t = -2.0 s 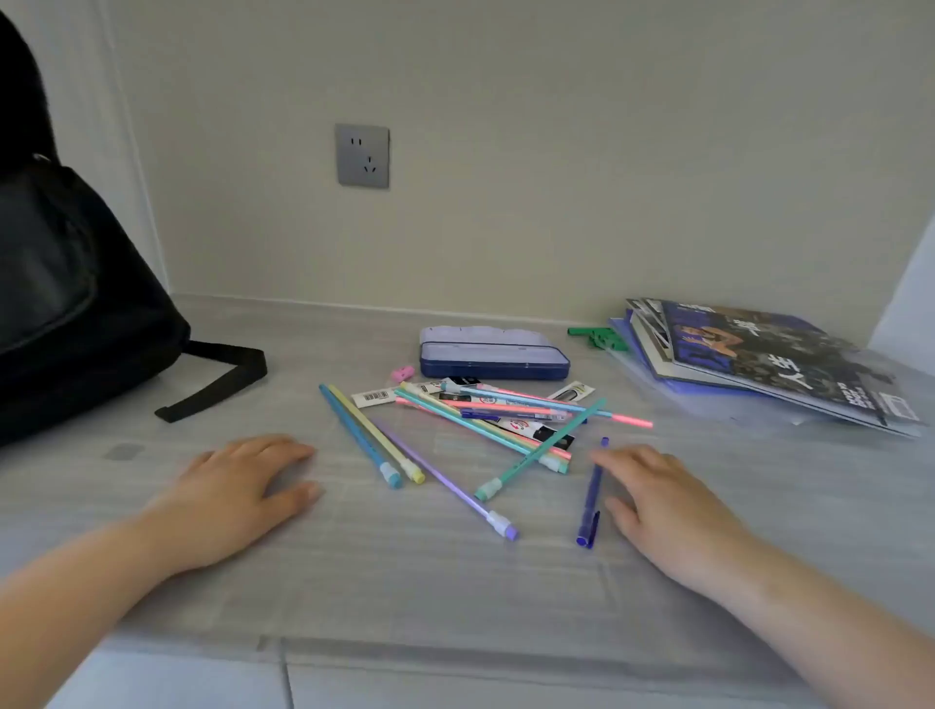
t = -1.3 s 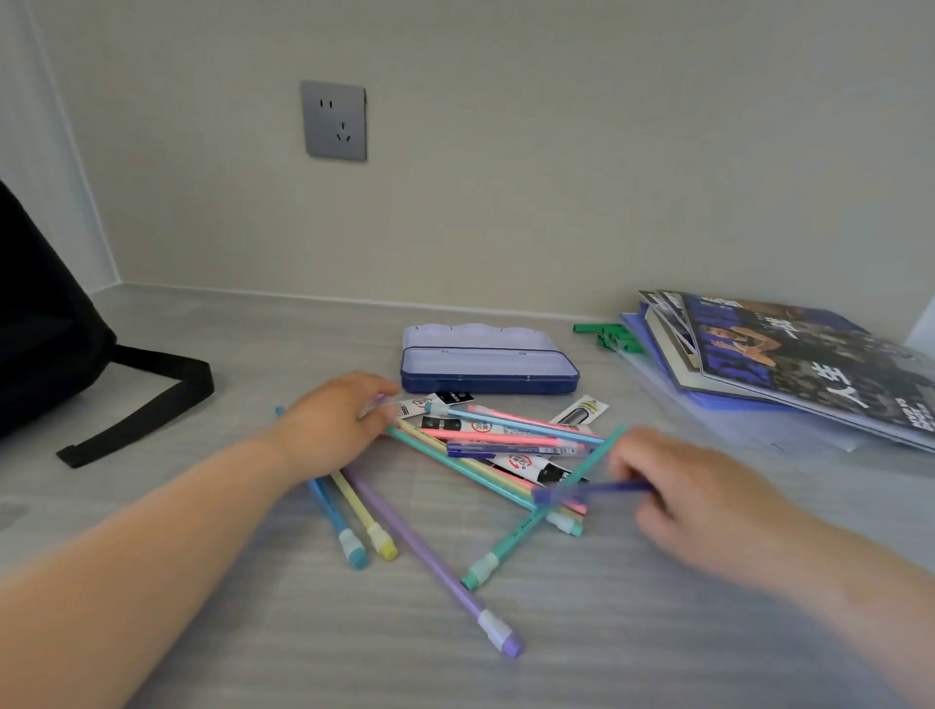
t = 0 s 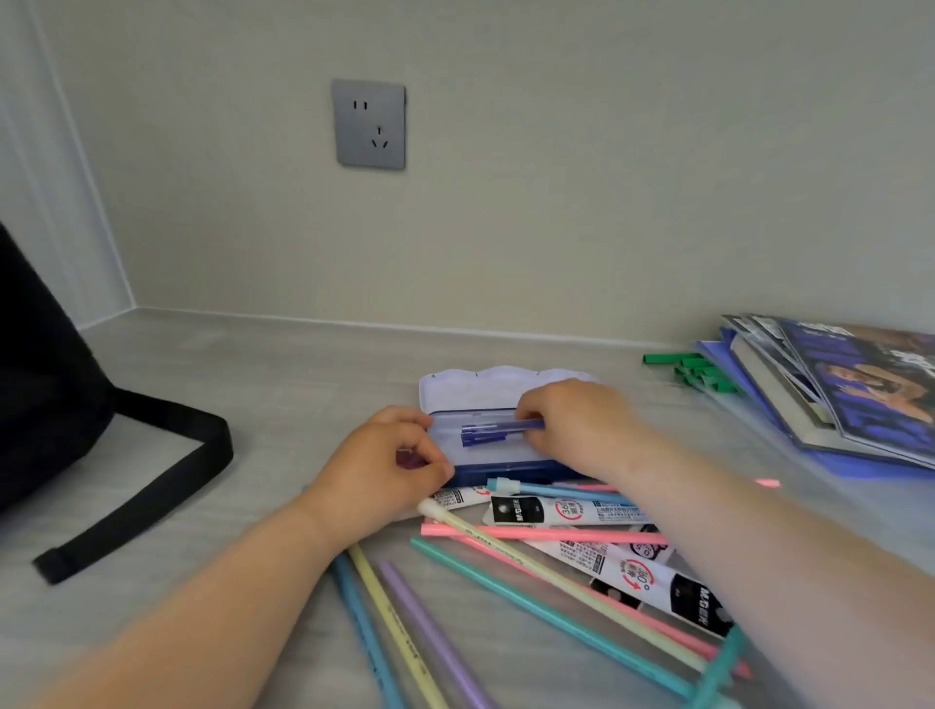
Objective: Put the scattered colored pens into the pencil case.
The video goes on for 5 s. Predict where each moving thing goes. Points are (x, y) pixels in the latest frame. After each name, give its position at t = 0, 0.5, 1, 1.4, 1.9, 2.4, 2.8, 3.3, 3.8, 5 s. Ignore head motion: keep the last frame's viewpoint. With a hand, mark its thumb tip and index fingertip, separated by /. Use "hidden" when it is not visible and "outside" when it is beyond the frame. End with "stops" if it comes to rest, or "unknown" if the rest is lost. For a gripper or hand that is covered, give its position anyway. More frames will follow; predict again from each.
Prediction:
dark blue pen: (519, 431) (492, 444) (515, 429) stops
dark blue pen: (519, 425) (492, 436) (517, 445) stops
blue pencil: (584, 494) (584, 494) (584, 494) (609, 490) (602, 492) (598, 488) (621, 475) (662, 646) (583, 420) (517, 457)
pink pencil: (606, 487) (606, 487) (606, 487) (680, 511) (669, 512) (672, 515) (703, 501) (800, 664) (665, 433) (531, 449)
green pencil: (719, 670) (719, 670) (719, 670) (719, 670) (719, 670) (719, 670) (719, 670) (724, 678) (591, 422) (524, 460)
left hand: (448, 466)/(449, 476) (445, 460)/(452, 463) (447, 436)/(454, 441) (465, 457)/(479, 434) (465, 460)/(477, 442) (453, 447)/(473, 440) (455, 447)/(476, 449) (448, 462)/(452, 456) (442, 463)/(445, 461) (453, 461)/(446, 394)
right hand: (527, 413)/(512, 420) (491, 440)/(479, 436) (632, 495)/(612, 474) (673, 523)/(650, 484) (659, 530)/(626, 495) (661, 519)/(657, 510) (686, 510)/(706, 525) (754, 673)/(735, 650) (627, 430)/(641, 464) (518, 435)/(495, 435)

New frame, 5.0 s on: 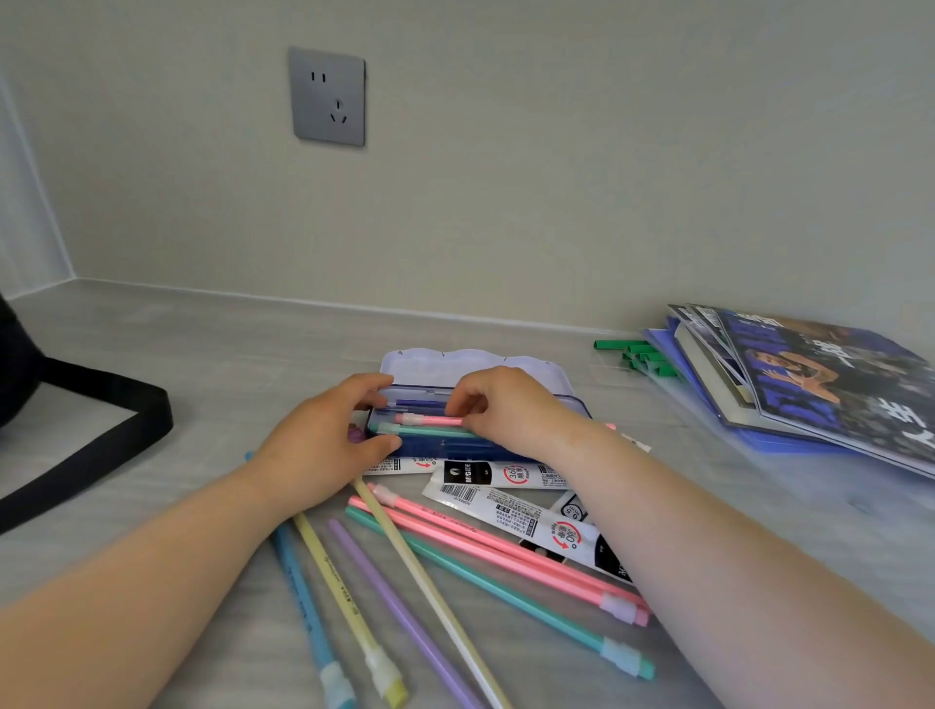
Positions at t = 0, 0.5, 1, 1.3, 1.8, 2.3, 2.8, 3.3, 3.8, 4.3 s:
green pencil: (497, 591) (497, 591) (497, 591) (497, 591) (503, 587) (514, 545) (331, 386) (319, 418) (256, 391) (245, 419)
pink pencil: (497, 557) (497, 557) (497, 557) (497, 557) (516, 569) (518, 543) (310, 398) (293, 449) (252, 419) (228, 433)
pink pencil: (507, 548) (507, 548) (507, 548) (507, 548) (507, 548) (507, 548) (486, 556) (524, 476) (319, 436) (240, 502)
pale yellow pencil: (428, 588) (428, 588) (428, 588) (428, 588) (428, 588) (428, 588) (428, 588) (428, 588) (428, 588) (449, 593)
left hand: (398, 433)/(395, 369) (397, 431)/(396, 380) (399, 427)/(402, 394) (374, 397)/(386, 383) (484, 586)/(543, 529) (521, 534)/(502, 533) (360, 357)/(369, 391) (368, 373)/(372, 426) (278, 341)/(276, 387) (258, 336)/(267, 389)
right hand: (465, 410)/(443, 410) (500, 415)/(490, 419) (531, 489)/(538, 491) (569, 634)/(549, 546) (680, 451)/(643, 419) (637, 488)/(604, 457) (541, 575)/(554, 558) (535, 511)/(562, 565) (422, 577)/(450, 582) (454, 617)/(480, 622)

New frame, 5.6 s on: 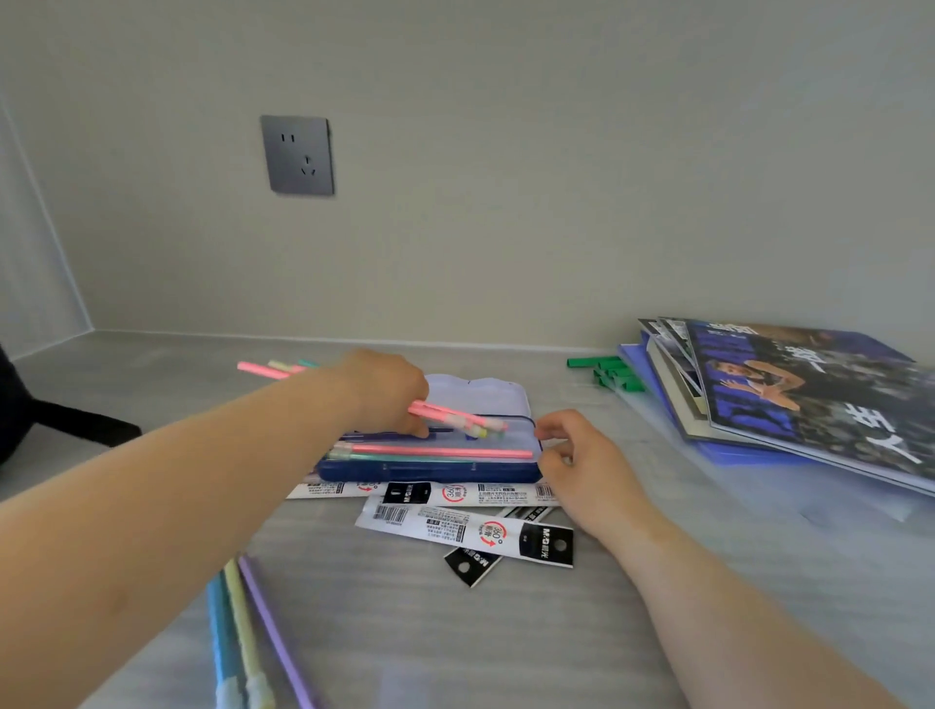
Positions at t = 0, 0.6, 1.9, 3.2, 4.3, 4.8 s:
green pencil: (387, 398) hidden (427, 426) stops
pink pencil: (387, 402) (434, 437) (425, 448) stops
pink pencil: (365, 395) (434, 444) (426, 452) stops
pale yellow pencil: (380, 399) hidden (431, 438) stops
blue pencil: (222, 629) (222, 629) (222, 629) (222, 629) (222, 629) (261, 597)
yellow pencil: (244, 626) (244, 626) (244, 626) (244, 626) (244, 626) (277, 590)
purple pencil: (280, 643) (280, 643) (280, 643) (280, 643) (312, 618) (303, 592)
left hand: (432, 424)/(406, 414) (491, 450)/(480, 411) (356, 433)/(338, 448) (356, 406)/(374, 397) (253, 575)/(303, 501) (282, 589)/(322, 554)
right hand: (542, 446)/(527, 424) (546, 448)/(529, 421) (536, 446)/(526, 422) (532, 444)/(524, 422) (280, 594)/(322, 606) (359, 536)/(350, 575)

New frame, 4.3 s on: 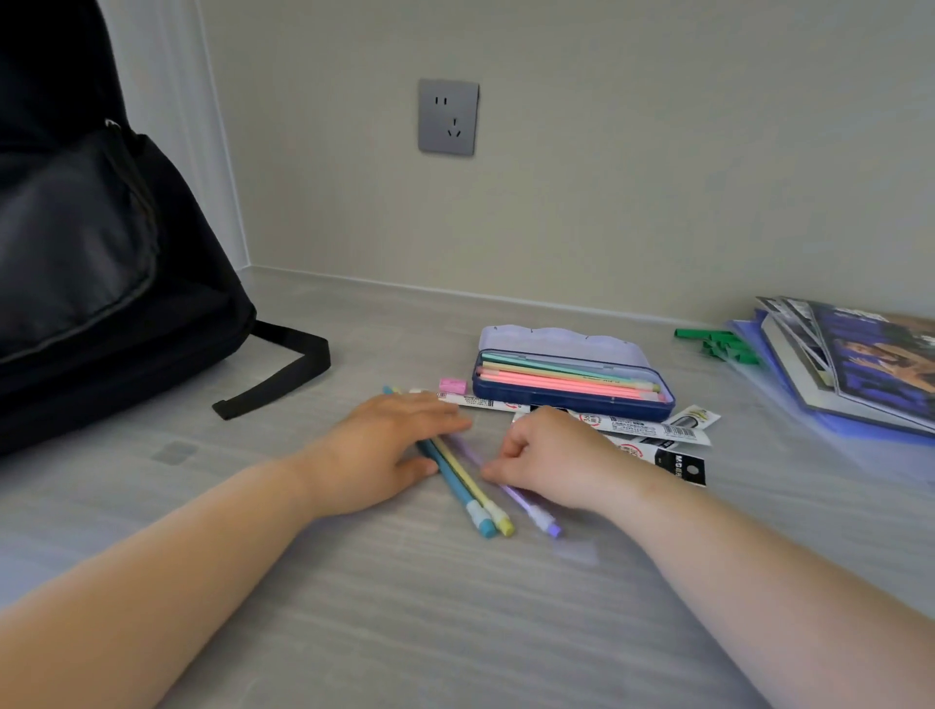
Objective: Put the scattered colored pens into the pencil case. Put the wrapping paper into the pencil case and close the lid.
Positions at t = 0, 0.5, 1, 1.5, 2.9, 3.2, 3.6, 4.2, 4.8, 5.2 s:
blue pencil: (441, 463) (457, 463) (476, 426) (526, 320) (561, 374) (568, 374) (567, 376) (576, 378) stops
yellow pencil: (456, 463) (471, 459) (483, 432) (532, 302) (562, 365) (563, 365) (562, 365) (574, 366) stops
purple pencil: (500, 482) (491, 464) (483, 424) (501, 296) (553, 383) (555, 384) (555, 384) (555, 384) hidden hidden
white and black wrapper: (636, 456) (636, 456) (636, 456) (636, 456) (636, 456) (636, 456) (636, 456) (636, 456) (601, 449) (603, 458)
left hand: (441, 451)/(478, 403) (463, 465)/(487, 448) (485, 432)/(477, 443) (518, 273)/(536, 275) (502, 374)/(504, 341) (504, 376)/(507, 344) (500, 372)/(490, 324) (513, 392)/(515, 350) (461, 382)/(465, 326) (451, 397)/(457, 365)
right hand: (468, 466)/(496, 482) (528, 433)/(530, 456) (564, 385)/(561, 401) (509, 364)/(523, 346) (572, 372)/(559, 362) (586, 384)/(577, 381) (571, 373)/(565, 372) (591, 352)/(583, 347) (669, 458)/(652, 445) (677, 464)/(667, 463)

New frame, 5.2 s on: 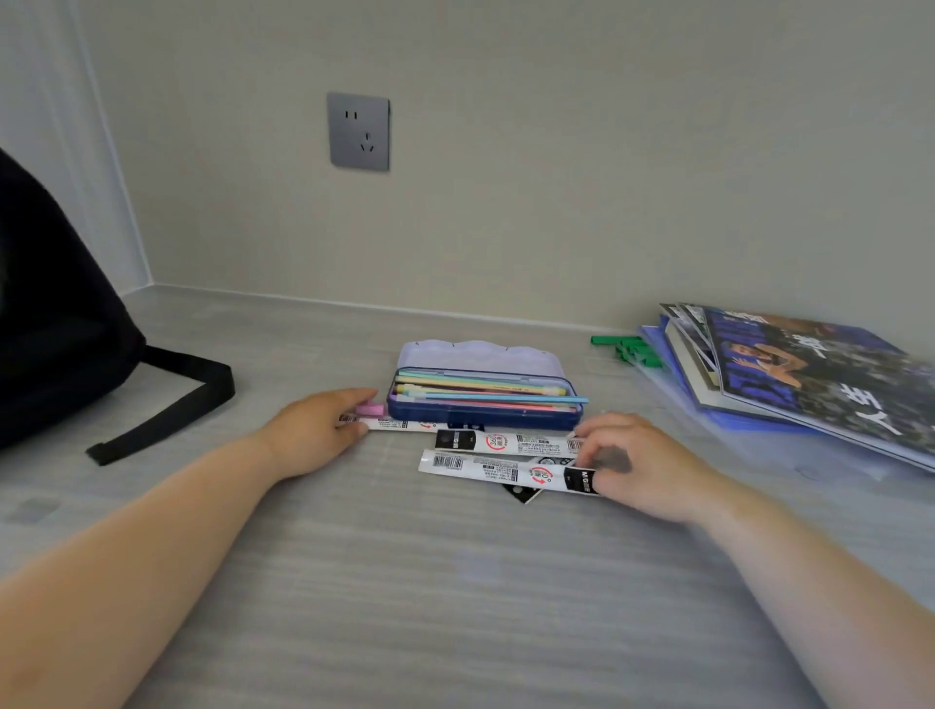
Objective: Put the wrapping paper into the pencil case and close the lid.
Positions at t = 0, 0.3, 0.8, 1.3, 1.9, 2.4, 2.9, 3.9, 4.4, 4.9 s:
small pink eraser: (371, 411) (371, 409) (513, 380) (550, 394) stops
white and black wrapper: (514, 472) (512, 475) (512, 475) (512, 475) (512, 475) (509, 449) (507, 441) (415, 417) (450, 365) (461, 386)
white and black wrapper: (519, 444) (519, 444) (519, 444) (519, 444) (519, 444) (517, 429) (507, 452) (414, 411) (450, 361) (460, 380)
white and black wrapper: (409, 425) (409, 425) (409, 425) (409, 425) (409, 425) (409, 425) (409, 425) (402, 401) (442, 354) (457, 373)
left hand: (365, 420)/(373, 386) (368, 408)/(373, 403) (520, 373)/(522, 371) (550, 365)/(542, 380) (475, 376)/(486, 374) (384, 400)/(398, 367) (401, 389)/(405, 376) (343, 351)/(353, 329) (372, 356)/(371, 325) (399, 382)/(408, 355)
right hand: (582, 472)/(571, 472) (576, 396)/(566, 380) (581, 410)/(563, 394) (583, 406)/(575, 403) (569, 393)/(554, 387) (515, 458)/(498, 439) (523, 435)/(502, 425) (436, 418)/(421, 410) (462, 368)/(457, 353) (515, 364)/(496, 357)

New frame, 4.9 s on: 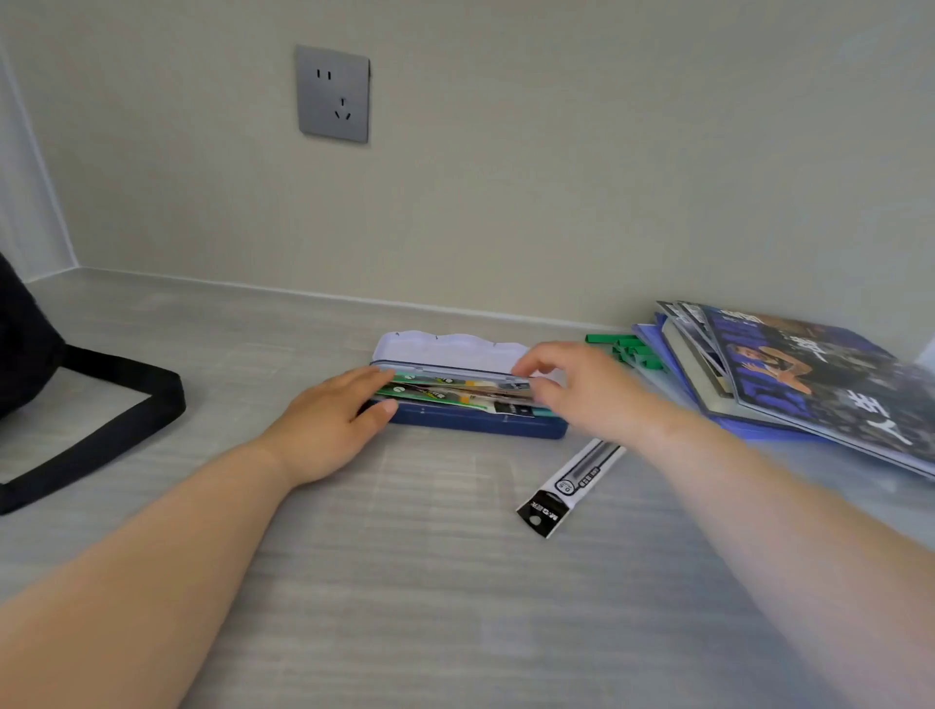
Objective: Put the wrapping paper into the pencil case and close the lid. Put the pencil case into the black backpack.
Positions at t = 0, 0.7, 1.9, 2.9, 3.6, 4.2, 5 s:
white and black wrapper: (581, 475) (567, 382) (471, 386) hidden hidden hidden hidden
left hand: (390, 392)/(398, 360) (385, 384)/(388, 344) (381, 399)/(405, 366) (359, 350)/(374, 335) (449, 357)/(452, 355) (437, 398)/(437, 356) (370, 439)/(378, 415)
right hand: (526, 372)/(502, 364) (576, 382)/(572, 391) (544, 322)/(535, 332) (520, 354)/(508, 362) (473, 373)/(482, 356) (455, 406)/(460, 361) (499, 462)/(480, 424)

